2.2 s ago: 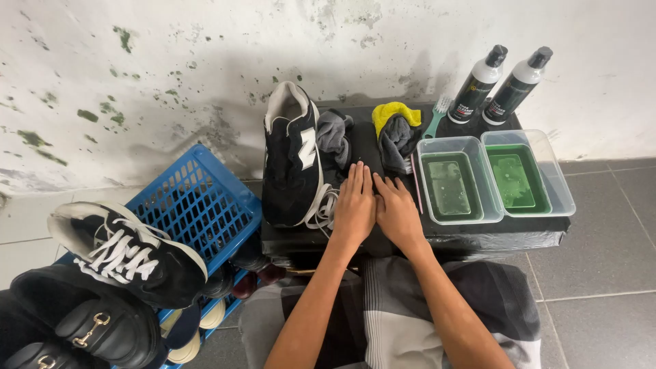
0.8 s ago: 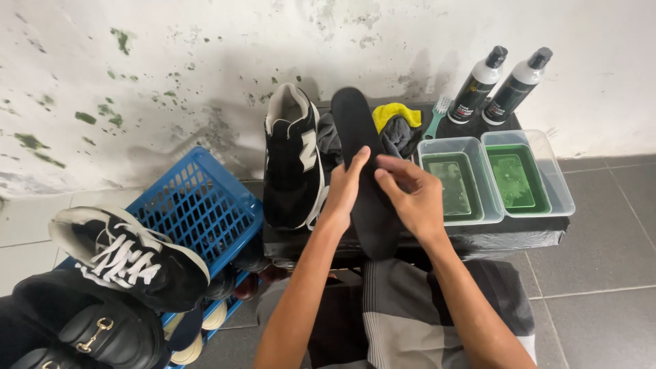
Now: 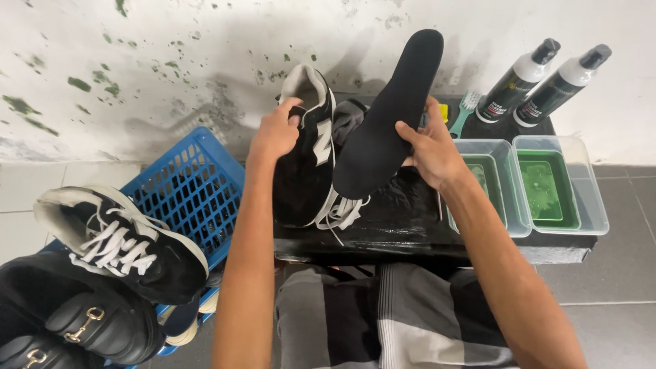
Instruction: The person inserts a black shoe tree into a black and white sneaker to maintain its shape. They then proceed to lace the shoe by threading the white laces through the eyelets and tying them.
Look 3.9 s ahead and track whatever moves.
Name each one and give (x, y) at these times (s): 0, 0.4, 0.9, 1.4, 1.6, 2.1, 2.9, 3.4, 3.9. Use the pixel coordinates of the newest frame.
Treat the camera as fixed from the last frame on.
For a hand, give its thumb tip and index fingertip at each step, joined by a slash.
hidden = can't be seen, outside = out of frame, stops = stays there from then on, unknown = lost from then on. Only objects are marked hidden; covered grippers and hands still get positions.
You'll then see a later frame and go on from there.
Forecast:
black insole: (392, 115) (398, 102) (376, 45) (320, 25) (311, 33) (302, 52) (298, 58) (307, 44) (290, 58)
left hand: (295, 117)/(299, 103) (290, 127)/(285, 115) (282, 136)/(279, 115) (275, 144)/(280, 133) (278, 142)/(280, 133) (281, 142)/(283, 136) (284, 133)/(284, 135) (329, 146)/(259, 109) (322, 145)/(261, 104)
right hand: (397, 123)/(412, 96) (405, 115)/(425, 80) (386, 60)/(413, 15) (330, 40)/(336, 1) (325, 43)/(320, 1) (324, 54)/(308, 23) (312, 89)/(323, 90) (304, 88)/(318, 82) (308, 102)/(323, 89)

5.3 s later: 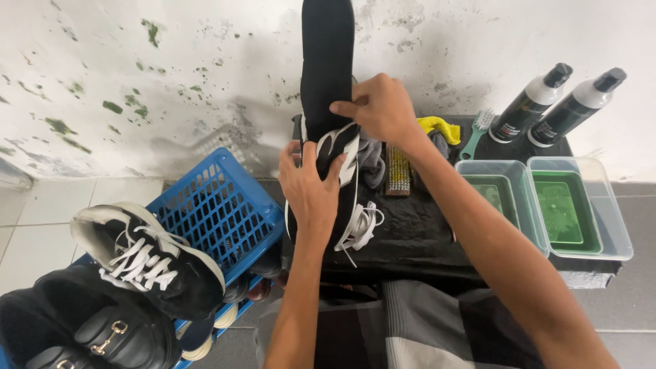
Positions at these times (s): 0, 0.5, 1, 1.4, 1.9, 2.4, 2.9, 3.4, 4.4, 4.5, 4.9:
black insole: (327, 70) (406, 104) (397, 109) (387, 126) (394, 125) (381, 145) hidden hidden hidden hidden hidden
unlaced black and white sneaker: (326, 174) (399, 197) (394, 194) (395, 194) (393, 184) stops
left hand: (347, 155)/(317, 146) (421, 183)/(393, 177) (412, 176)/(388, 183) (410, 177)/(389, 187) (406, 176)/(391, 185) (406, 175)/(392, 185) (403, 178)/(389, 186) stops
right hand: (335, 109)/(352, 115) (408, 140)/(427, 148) (397, 130)/(415, 132) (387, 159)/(413, 137) (383, 105)/(381, 92) (390, 142)/(391, 133) (396, 122)/(391, 108) (387, 121)/(392, 123) (393, 133)/(404, 127) (386, 134)/(402, 131) (399, 141)/(397, 131)

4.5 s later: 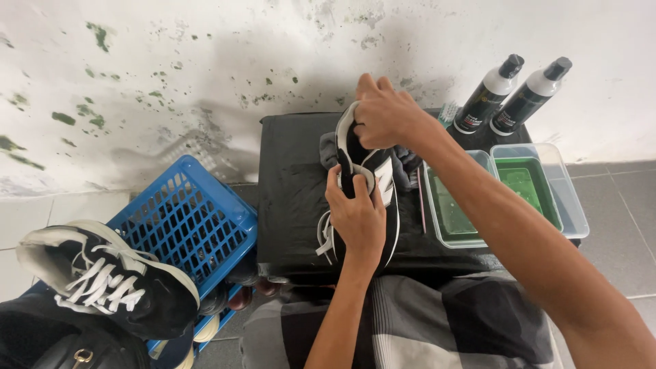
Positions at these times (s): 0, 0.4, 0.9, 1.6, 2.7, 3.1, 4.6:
unlaced black and white sneaker: (366, 184) (367, 183) (366, 183) (364, 182) (365, 186) (364, 184) (272, 179)
left hand: (373, 175)/(363, 183) (372, 174)/(362, 182) (371, 176)/(359, 181) (369, 177)/(363, 183) (373, 176)/(358, 184) (378, 177)/(356, 186) (280, 198)/(253, 179)
right hand: (356, 131)/(372, 127) (369, 138)/(367, 127) (374, 142)/(371, 135) (369, 116)/(370, 116) (369, 114)/(359, 98) (376, 118)/(370, 101) (344, 198)/(338, 178)

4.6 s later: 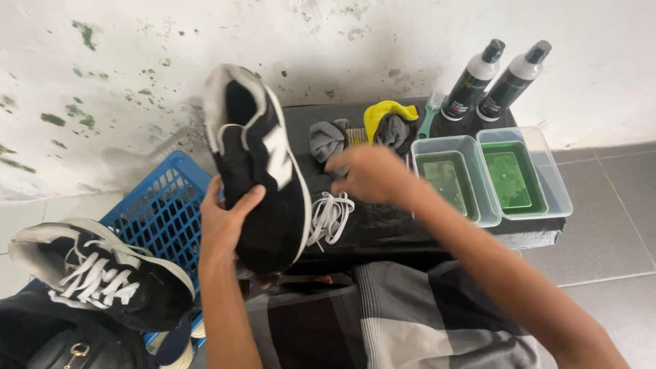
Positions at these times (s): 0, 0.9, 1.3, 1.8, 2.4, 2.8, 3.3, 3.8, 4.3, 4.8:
unlaced black and white sneaker: (258, 169) (277, 183) (279, 182) (275, 190) (279, 206) (284, 209) (292, 208) (305, 200) (317, 190) (313, 181)
white shoelace: (330, 217) (330, 217) (330, 217) (330, 217) (330, 217) (330, 217) (344, 208) (363, 237) (386, 243) (382, 168)
gray cloth: (328, 139) (328, 139) (318, 140) (321, 89) (267, 118) (260, 122) (268, 120) stops
left hand: (266, 187)/(241, 170) (280, 196)/(250, 182) (285, 192)/(259, 182) (272, 205)/(268, 202) (272, 223)/(270, 209) (275, 229)/(274, 207) (284, 225)/(281, 206) (297, 212)/(284, 196) (312, 198)/(291, 186) (290, 176)/(286, 170)
right hand: (330, 186)/(323, 167) (342, 195)/(347, 182) (322, 161)/(320, 122) (311, 94)/(321, 76) (276, 130)/(268, 111) (273, 125)/(266, 103) (359, 223)/(351, 187) (374, 233)/(365, 220) (386, 239)/(380, 226) (369, 165)/(370, 146)

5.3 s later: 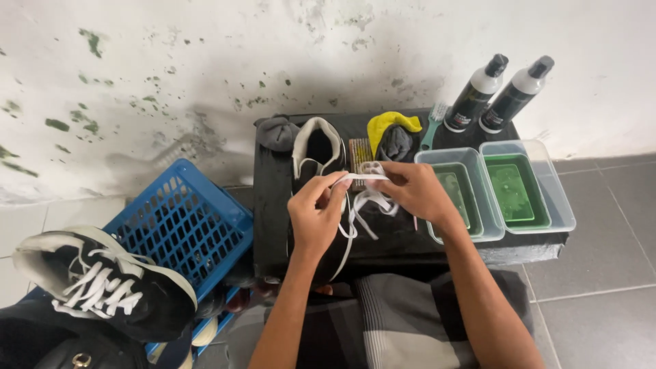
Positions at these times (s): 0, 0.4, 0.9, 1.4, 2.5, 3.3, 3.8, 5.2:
white shoelace: (367, 193) (362, 186) (341, 186) (357, 197) (359, 208) (350, 218) (351, 213) (356, 211)
left hand: (350, 181)/(348, 175) (298, 172)/(303, 170) (213, 184)/(245, 194) (283, 202)/(309, 240) (328, 176)/(329, 173) (341, 183)/(338, 178) (306, 180)/(305, 173) (306, 177)/(298, 166)
right hand: (377, 188)/(376, 169) (380, 190)/(378, 168) (420, 154)/(409, 149) (427, 150)/(420, 157) (395, 159)/(394, 171) (346, 191)/(338, 174) (352, 173)/(349, 163) (344, 152)/(336, 152)

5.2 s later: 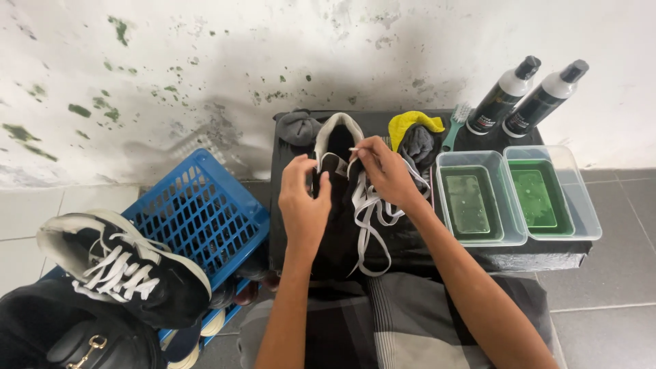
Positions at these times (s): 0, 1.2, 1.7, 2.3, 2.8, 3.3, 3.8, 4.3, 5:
white shoelace: (373, 210) (370, 209) (368, 208) (367, 210) (369, 210) (369, 210) (369, 210) (368, 210) (360, 205)
left hand: (325, 172)/(318, 161) (343, 168)/(351, 166) (341, 173)/(351, 159) (341, 172)/(352, 156) (338, 171)/(350, 160) (342, 173)/(346, 166) (345, 172)/(355, 156) (345, 174)/(351, 163) (287, 143)/(293, 147)
right hand: (365, 149)/(356, 149) (376, 168)/(368, 162) (368, 165)/(365, 160) (362, 167)/(359, 161) (368, 168)/(360, 163) (364, 166)/(358, 161) (364, 170)/(365, 162) (355, 177)/(349, 154) (360, 192)/(356, 168)

